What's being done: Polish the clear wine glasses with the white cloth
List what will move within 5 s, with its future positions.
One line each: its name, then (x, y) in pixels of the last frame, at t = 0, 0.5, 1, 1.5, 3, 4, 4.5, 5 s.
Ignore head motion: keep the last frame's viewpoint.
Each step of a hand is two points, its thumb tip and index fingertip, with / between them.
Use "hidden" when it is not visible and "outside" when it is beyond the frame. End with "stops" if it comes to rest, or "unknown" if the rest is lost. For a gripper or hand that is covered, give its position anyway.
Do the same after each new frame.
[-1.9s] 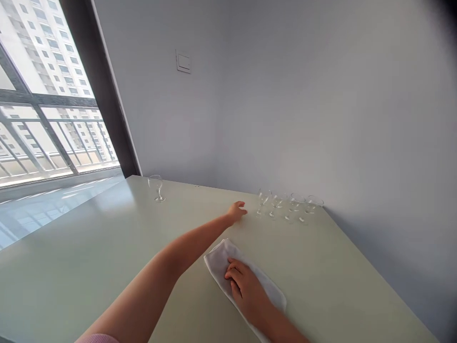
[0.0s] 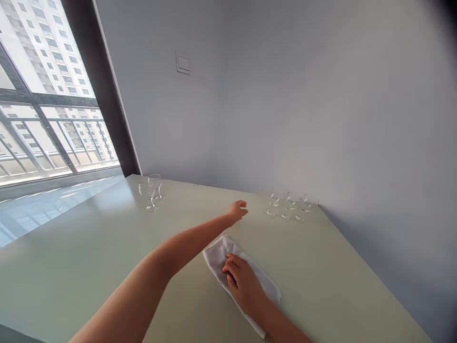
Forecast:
clear wine glass: (274, 204) (270, 206) (166, 211) (136, 209) (138, 205) stops
clear wine glass: (289, 207) (289, 207) (289, 207) (289, 207) (288, 204) (138, 223) (125, 219) (125, 218)
left hand: (245, 211)/(245, 204) (271, 208)/(270, 208) (176, 211)/(176, 210) (148, 210)/(145, 210) (291, 212)/(289, 211) (146, 227)/(147, 225) (133, 226)/(135, 226) (131, 226)/(133, 226)
right hand: (233, 275)/(223, 273) (235, 275)/(224, 273) (230, 276)/(222, 279) (229, 276)/(223, 279) (232, 274)/(222, 266) (228, 276)/(223, 277) (251, 253)/(246, 249) (294, 211)/(301, 212)

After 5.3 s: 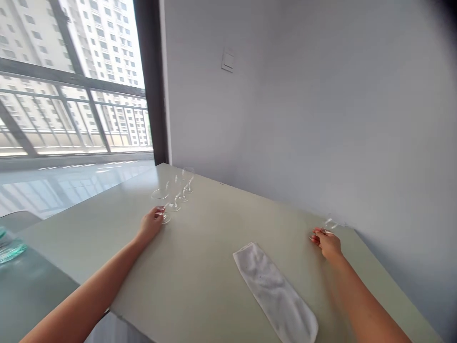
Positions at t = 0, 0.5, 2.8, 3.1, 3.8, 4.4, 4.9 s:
white cloth: (276, 293) (276, 293) (392, 315) outside (234, 240) (263, 258) (254, 247)
clear wine glass: (328, 226) (232, 229) (149, 221) (149, 221) (149, 221) (147, 226) (183, 214)
left hand: (161, 216)/(164, 211) (221, 248)/(221, 238) unknown
right hand: (313, 229)/(317, 230) (225, 243)/(227, 224) (390, 322)/(388, 304) outside/(350, 341) (229, 250)/(227, 235) (257, 259)/(254, 251) (274, 248)/(265, 242)

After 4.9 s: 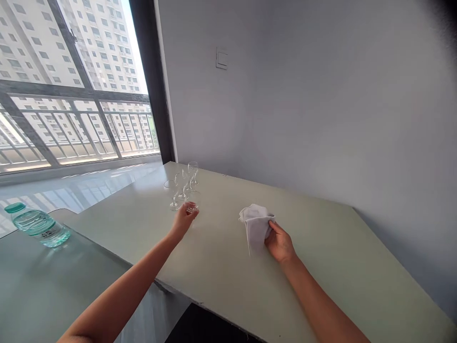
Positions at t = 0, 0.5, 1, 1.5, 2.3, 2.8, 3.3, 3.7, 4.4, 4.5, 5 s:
white cloth: (256, 227) (275, 224) (242, 247) (247, 251) (249, 259) (245, 252) (279, 220) (257, 237) (251, 234) (250, 233) (251, 243)
clear wine glass: (191, 198) (246, 213) (247, 227) (253, 230) (254, 232) (252, 230) (244, 206) (254, 233) (260, 219) (264, 222) (248, 218)
left hand: (198, 211)/(195, 207) (237, 215)/(238, 210) (239, 224)/(243, 220) (244, 235)/(249, 221) (244, 236)/(235, 240) (245, 232)/(238, 229) (237, 215)/(235, 219) (240, 235)/(247, 237) (245, 232)/(249, 235) (247, 233)/(251, 234) (243, 219)/(252, 218)
right hand: (269, 221)/(262, 218) (281, 225)/(277, 217) (247, 239)/(242, 232) (251, 245)/(247, 242) (254, 249)/(251, 250) (249, 244)/(243, 235) (283, 232)/(271, 217) (259, 228)/(256, 230) unknown

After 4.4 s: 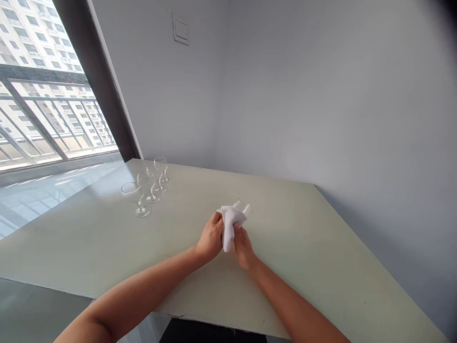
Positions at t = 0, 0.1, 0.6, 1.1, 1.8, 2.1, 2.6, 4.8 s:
white cloth: (230, 228) (229, 228) (231, 238) (242, 224) (217, 245) (218, 248) (223, 248) (249, 258)
clear wine glass: (238, 212) (242, 215) (226, 214) (222, 219) (205, 201) (214, 210) (284, 194) (304, 192)
left hand: (224, 228)/(229, 230) (226, 229)/(231, 229) (221, 216)/(230, 212) (220, 214)/(223, 207) (208, 202)/(200, 192) (217, 211)/(210, 198) (227, 234)/(228, 215) (151, 201)/(144, 198)

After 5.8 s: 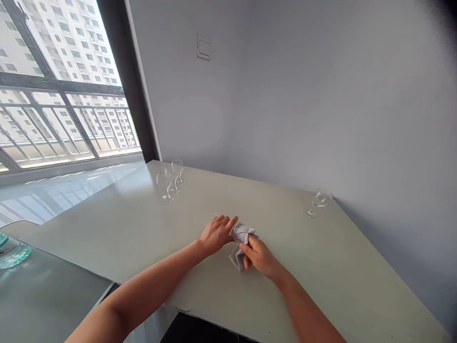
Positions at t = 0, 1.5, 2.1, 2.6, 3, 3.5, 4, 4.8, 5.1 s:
white cloth: (241, 244) (246, 239) (251, 239) (257, 243) (240, 225) (251, 222) (235, 253) (242, 236) (234, 260)
clear wine glass: (237, 232) (245, 227) (249, 225) (244, 235) (236, 226) (244, 224) (234, 224) (220, 219) (220, 223)
left hand: (237, 237)/(237, 219) (238, 240)/(238, 225) (238, 232)/(240, 216) (238, 241)/(240, 244) (225, 235)/(225, 238) (237, 229)/(241, 227) (239, 229)/(242, 217) (236, 226)/(228, 220) (231, 222)/(225, 218)
right hand: (240, 244)/(236, 246) (250, 232)/(245, 232) (253, 232)/(249, 229) (261, 247)/(255, 246) (237, 243)/(230, 231) (258, 224)/(250, 221) (245, 231)/(235, 238) (241, 230)/(235, 232) (235, 239)/(232, 246)

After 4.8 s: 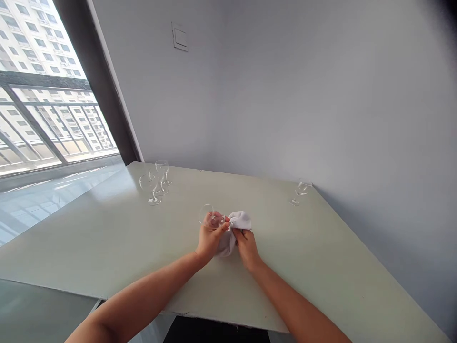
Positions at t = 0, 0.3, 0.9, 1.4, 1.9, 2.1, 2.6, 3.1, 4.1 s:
white cloth: (234, 232) (229, 255) (228, 265) (231, 262) (232, 260) (230, 255) (239, 245) (245, 244) (235, 244)
clear wine glass: (149, 189) (149, 189) (149, 189) (149, 189) (149, 189) (149, 189) (149, 189) (150, 189) (226, 220)
clear wine glass: (211, 218) (212, 221) (242, 217) (278, 195) (290, 192) (285, 192) stops
left hand: (228, 222)/(219, 217) (223, 219)/(217, 216) (230, 230)/(231, 213) (238, 240)/(243, 232) (237, 239)/(238, 224) (231, 229)/(231, 218) (180, 194)/(172, 191) (163, 189)/(150, 187) (223, 223)/(227, 209)
right hand: (233, 226)/(228, 228) (228, 235)/(226, 242) (228, 222)/(226, 217) (270, 198)/(271, 197) (281, 198)/(283, 196) (259, 212)/(257, 219) (245, 223)/(242, 230) (247, 225)/(249, 219) (229, 234)/(225, 225)

